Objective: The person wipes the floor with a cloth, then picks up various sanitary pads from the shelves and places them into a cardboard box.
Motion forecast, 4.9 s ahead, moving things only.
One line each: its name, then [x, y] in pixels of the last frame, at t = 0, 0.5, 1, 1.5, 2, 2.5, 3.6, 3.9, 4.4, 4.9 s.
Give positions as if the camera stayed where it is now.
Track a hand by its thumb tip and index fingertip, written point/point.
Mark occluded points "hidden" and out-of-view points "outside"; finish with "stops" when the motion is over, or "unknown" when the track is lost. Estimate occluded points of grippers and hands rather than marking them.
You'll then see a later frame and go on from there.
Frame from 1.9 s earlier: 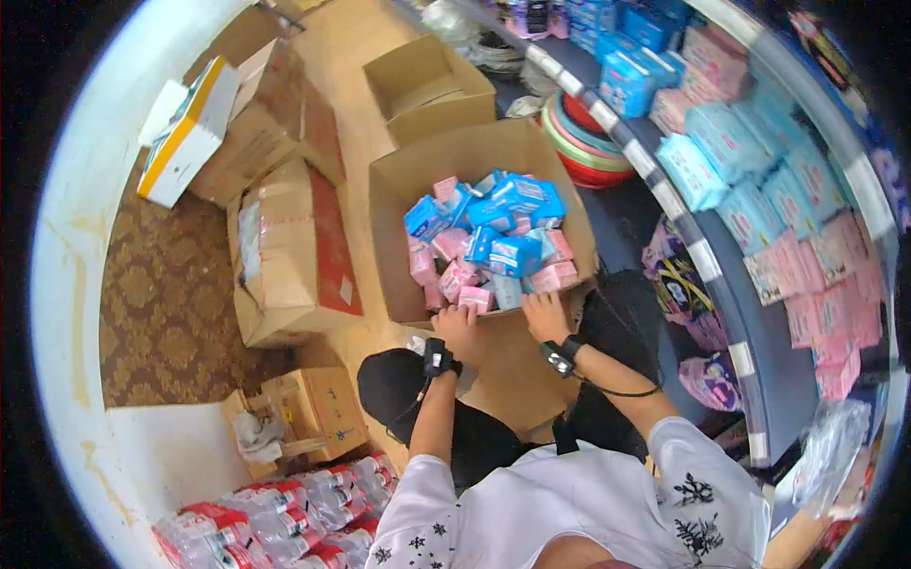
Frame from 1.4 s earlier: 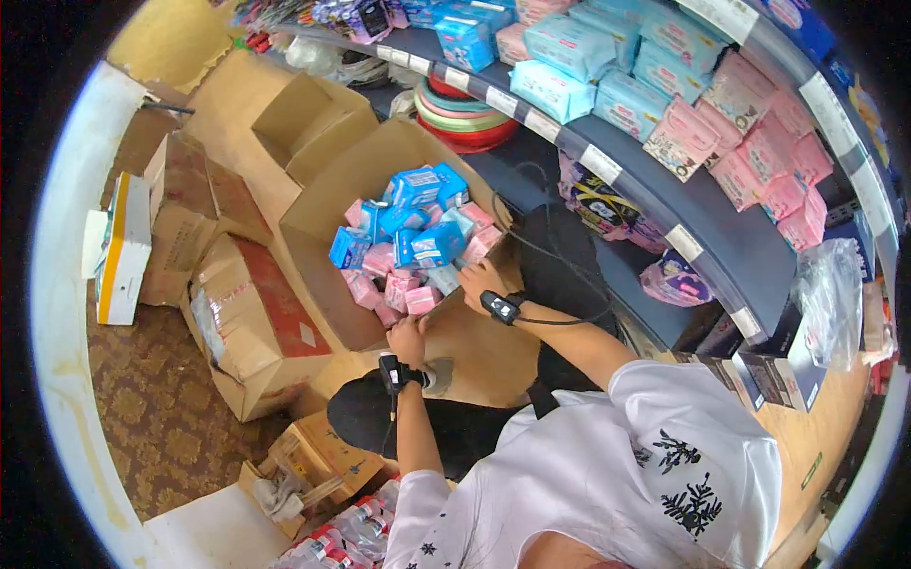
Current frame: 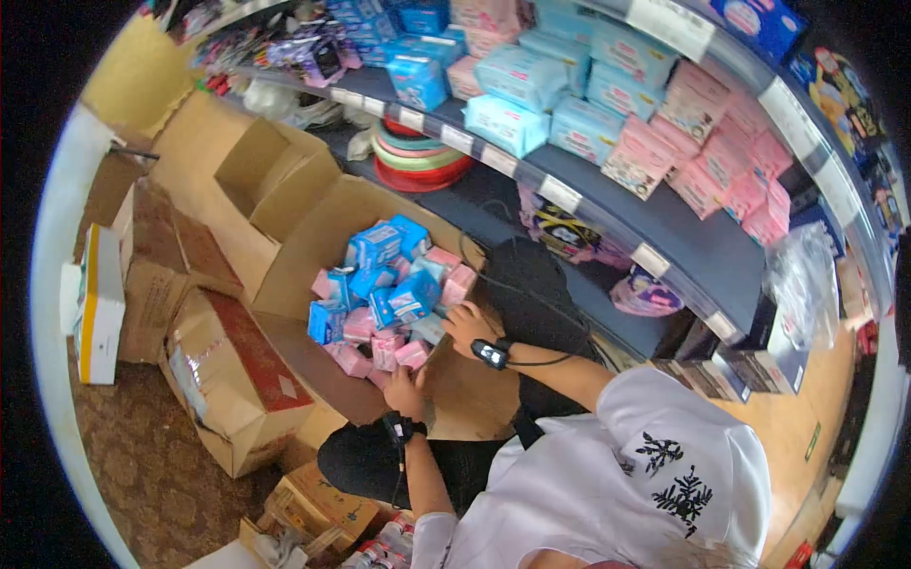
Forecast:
dark navy pad packs: hidden [886, 204] [886, 204] [886, 204] [886, 204] [886, 204] [886, 204] [886, 204] [880, 184] hidden
right hand: [455, 342]/[446, 325] [455, 344]/[444, 323] [456, 344]/[442, 324] [457, 343]/[443, 323] [457, 342]/[444, 323] [458, 344]/[444, 325] [450, 373]/[435, 335] [745, 332]/[774, 280] unknown

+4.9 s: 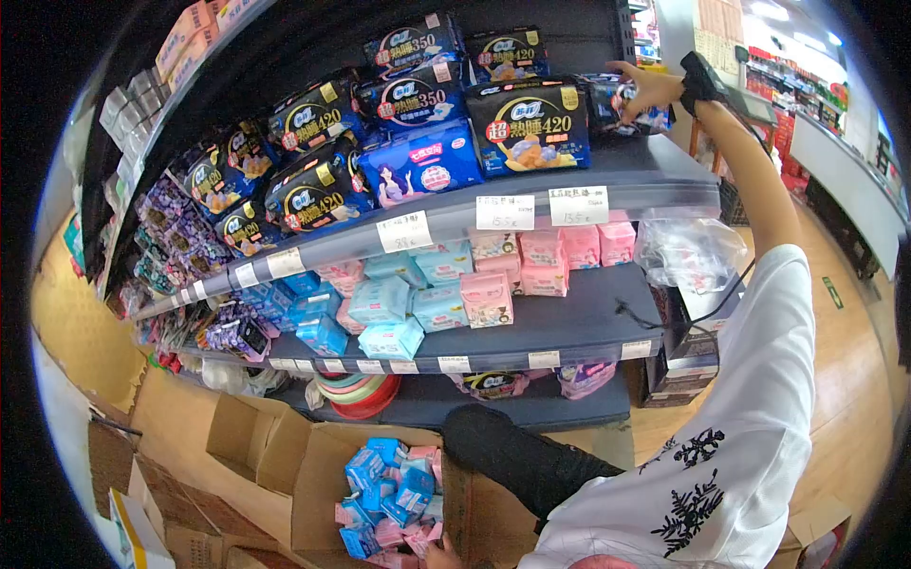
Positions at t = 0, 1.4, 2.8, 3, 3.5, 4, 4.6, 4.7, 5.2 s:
dark navy pad packs: [626, 105] [618, 113] [390, 533] stops
dark navy pad packs: [610, 103] [610, 103] [610, 103] [610, 103] [608, 101] [607, 105] [607, 107] [608, 107] [649, 54]
right hand: [628, 122]/[610, 70] [620, 119]/[604, 76] [561, 289]/[541, 250] [649, 80]/[642, 52] [598, 118]/[593, 67] [586, 103]/[586, 69] [581, 95]/[583, 58] [583, 103]/[581, 60] [667, 87]/[661, 27]

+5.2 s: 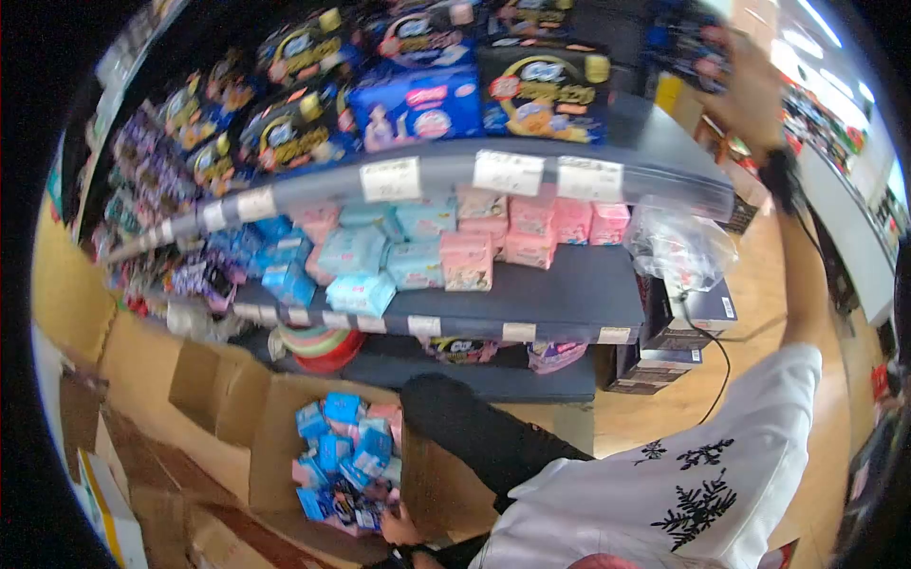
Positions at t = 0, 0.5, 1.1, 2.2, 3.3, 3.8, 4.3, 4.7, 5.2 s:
large open cardboard box of pads: [330, 458] [327, 469] [322, 470] [290, 452] stops
dark navy pad packs: [689, 46] [429, 363] [299, 393] stops
bright blue pad pack: hidden hidden [195, 265] [206, 252] [313, 523] stops
bright blue pad pack: hidden hidden [244, 250] [244, 250] [226, 265] [205, 325] [260, 478] stops
bright blue pad packs: hidden hidden [271, 264] [271, 264] [271, 264] [271, 264] [271, 263] [244, 333] [319, 477]
bright blue pad packs: hidden hidden hidden hidden hidden [218, 290] [218, 290] [218, 290] [282, 228]
left hand: [401, 504]/[388, 512] [402, 503]/[391, 511] [402, 502]/[395, 510] [334, 510]/[324, 511] stops
right hand: [705, 81]/[716, 23] [419, 452]/[380, 383] [414, 458]/[405, 444] [205, 263]/[196, 240] [237, 255]/[241, 217] [207, 299]/[215, 279] [276, 272]/[274, 235] [231, 336]/[220, 317] [280, 225]/[285, 186]

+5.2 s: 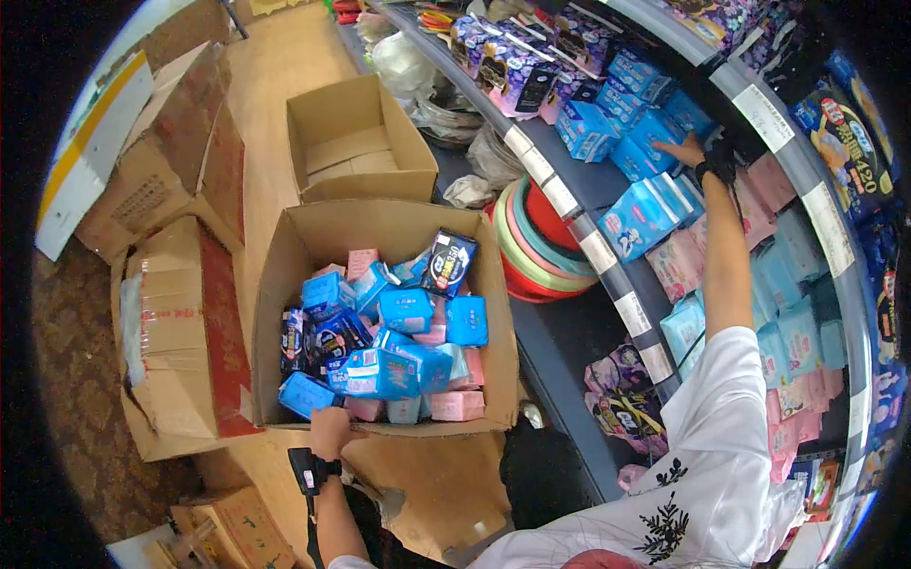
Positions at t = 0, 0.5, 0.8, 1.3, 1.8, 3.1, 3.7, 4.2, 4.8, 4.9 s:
large open cardboard box of pads: [387, 319] [388, 319] [389, 320] [389, 322] [390, 322] [389, 319] [380, 327] [390, 351] [400, 371] [403, 370]
bright blue pad packs: [648, 147] [617, 115] [389, 330] stops
bright blue pad pack: [585, 129] [585, 129] [585, 129] [558, 140] [601, 150] [580, 118] stops
left hand: [366, 439]/[346, 424] [367, 440]/[348, 425] [368, 440]/[351, 423] [366, 439]/[350, 426] [368, 440]/[353, 426] [366, 440]/[354, 424] [364, 432]/[352, 422] [385, 455]/[378, 451] [426, 459]/[423, 459] [429, 461]/[425, 460]
right hand: [653, 144]/[689, 126] [622, 139]/[643, 108] [538, 190]/[530, 151] [531, 154]/[543, 127] [612, 157]/[624, 142] [606, 135]/[619, 123] [533, 298]/[533, 260] [568, 544]/[599, 504] [558, 553]/[594, 525] [558, 553]/[593, 526]

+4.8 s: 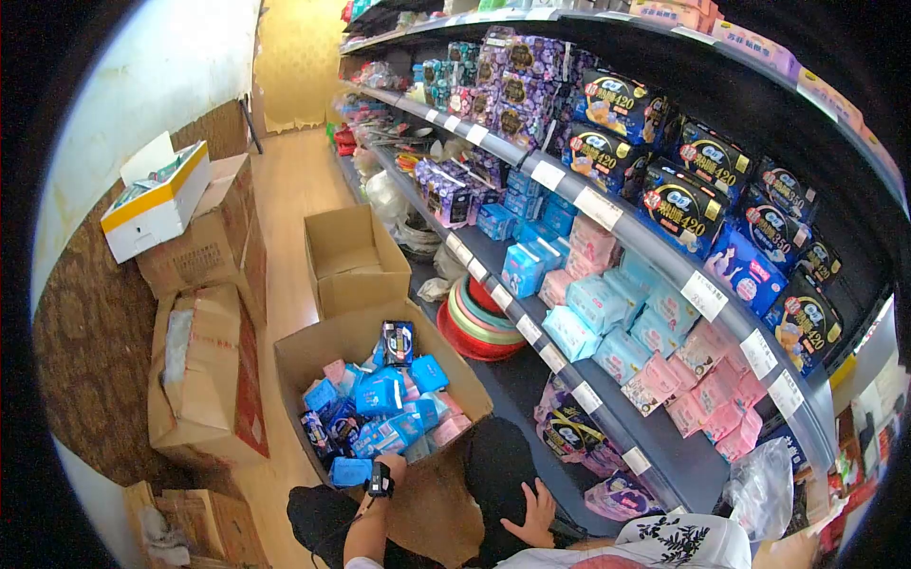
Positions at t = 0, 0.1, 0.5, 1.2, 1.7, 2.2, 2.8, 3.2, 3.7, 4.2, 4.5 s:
large open cardboard box of pads: [380, 394] [382, 393] [380, 403] [391, 416] [398, 413] stops
left hand: [398, 468]/[395, 470] [399, 469]/[397, 470] [408, 478]/[406, 476] [422, 494]/[419, 495] [425, 493]/[420, 490] [432, 491]/[429, 487] stops
right hand: [502, 519]/[527, 485] [502, 520]/[526, 485] [510, 519]/[529, 486] [519, 509]/[545, 477] [530, 494]/[554, 463] [512, 463]/[523, 433] unknown

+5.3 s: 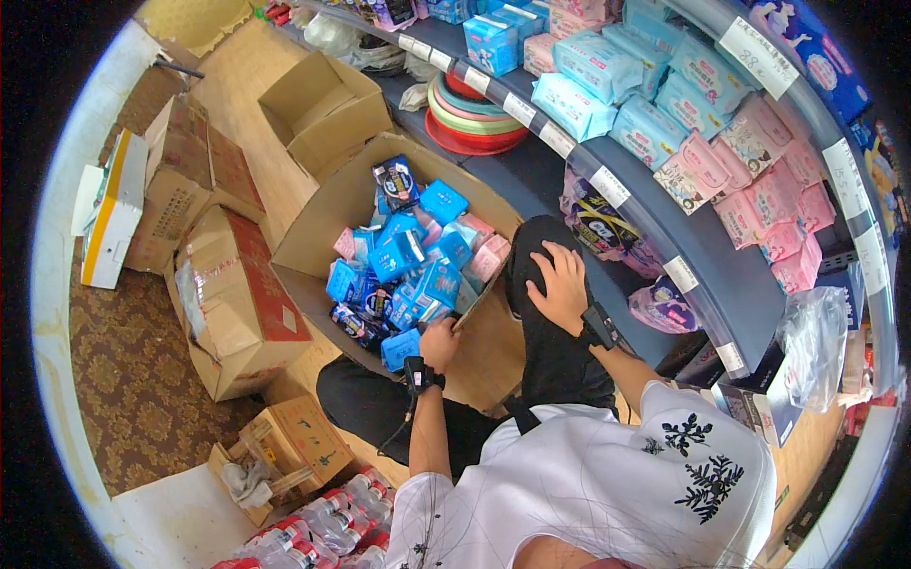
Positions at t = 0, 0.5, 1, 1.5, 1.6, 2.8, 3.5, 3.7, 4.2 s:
pale aqua pad pack: [598, 65] [598, 65] [594, 62] [570, 45] [537, 55] [425, 280] stops
pale aqua pad pack: [636, 50] [636, 50] [636, 50] hidden hidden [588, 24] [405, 264] stops

